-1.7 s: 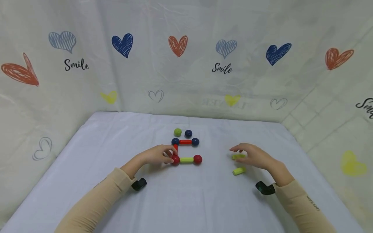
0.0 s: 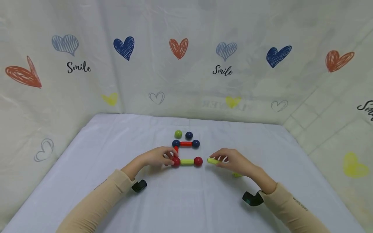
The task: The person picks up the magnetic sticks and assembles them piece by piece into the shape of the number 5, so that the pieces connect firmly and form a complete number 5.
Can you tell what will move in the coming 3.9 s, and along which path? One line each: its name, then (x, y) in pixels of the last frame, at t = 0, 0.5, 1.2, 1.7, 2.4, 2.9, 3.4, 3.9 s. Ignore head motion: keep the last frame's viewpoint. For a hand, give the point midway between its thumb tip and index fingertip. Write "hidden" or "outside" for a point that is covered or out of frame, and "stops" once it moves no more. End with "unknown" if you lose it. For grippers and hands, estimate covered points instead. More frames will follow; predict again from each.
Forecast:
lime green magnetic stick: (214, 161) (206, 171) (205, 171) (203, 171) (201, 174) (196, 174) stops
left hand: (180, 161) (180, 161) (180, 161) (181, 161) (181, 160) (179, 159) (179, 159) (180, 136)
right hand: (219, 163) (211, 172) (209, 171) (209, 170) (206, 166) (199, 164) stops

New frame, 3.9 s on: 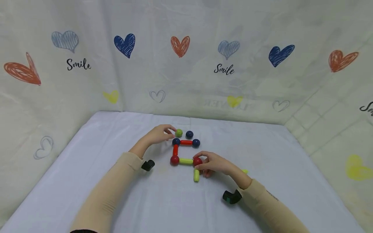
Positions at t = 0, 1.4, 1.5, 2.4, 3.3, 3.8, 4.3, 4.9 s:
green magnetic ball: (179, 133) (176, 130) (175, 133) (180, 166) (186, 181) (189, 182) stops
left hand: (180, 135) (182, 131) (182, 135) (186, 168) (194, 180) (197, 180) stops

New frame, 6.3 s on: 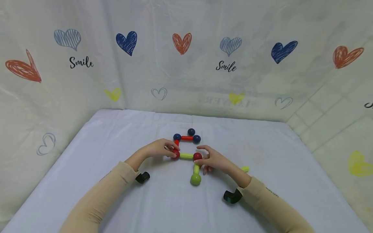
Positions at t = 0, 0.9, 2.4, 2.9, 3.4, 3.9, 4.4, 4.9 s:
lime green magnetic stick: (245, 170) (245, 170) (245, 170) (245, 170) (245, 170) (245, 170) (242, 169) (223, 157)
left hand: (182, 154) (182, 154) (198, 163) (186, 152) (181, 152) stops
right hand: (201, 156) (201, 157) (201, 157) (201, 157) (212, 154) (240, 169) (247, 169) (229, 159)

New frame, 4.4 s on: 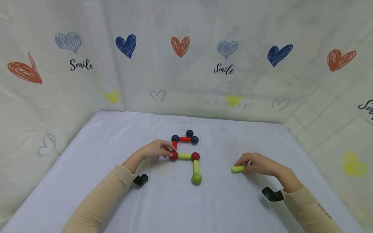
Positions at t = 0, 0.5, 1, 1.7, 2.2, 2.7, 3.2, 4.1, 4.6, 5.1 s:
lime green magnetic stick: (238, 169) (220, 157) (198, 160) (185, 177) stops
left hand: (179, 153) (178, 153) (179, 153) (178, 154) (178, 154) (178, 149) (188, 135) (196, 132) (195, 130) (189, 132)
right hand: (244, 170) (226, 159) (204, 161) (192, 178) (191, 178) (198, 171) (200, 177) stops

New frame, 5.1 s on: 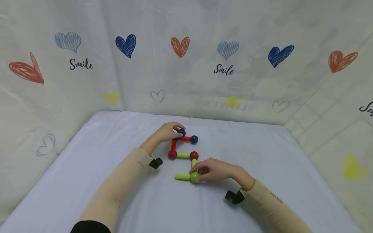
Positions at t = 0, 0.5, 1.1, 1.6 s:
lime green magnetic stick: (194, 164) (194, 160) (192, 157) (192, 156)
lime green magnetic stick: (182, 177) (182, 172) (181, 168) (181, 168)
green magnetic ball: (195, 177) (194, 172) (192, 169) (193, 168)
dark blue magnetic ball: (182, 133) (173, 149) (167, 163) (170, 165)
left hand: (188, 132) (179, 148) (173, 162) (176, 165)
right hand: (198, 179) (197, 174) (196, 170) (196, 170)

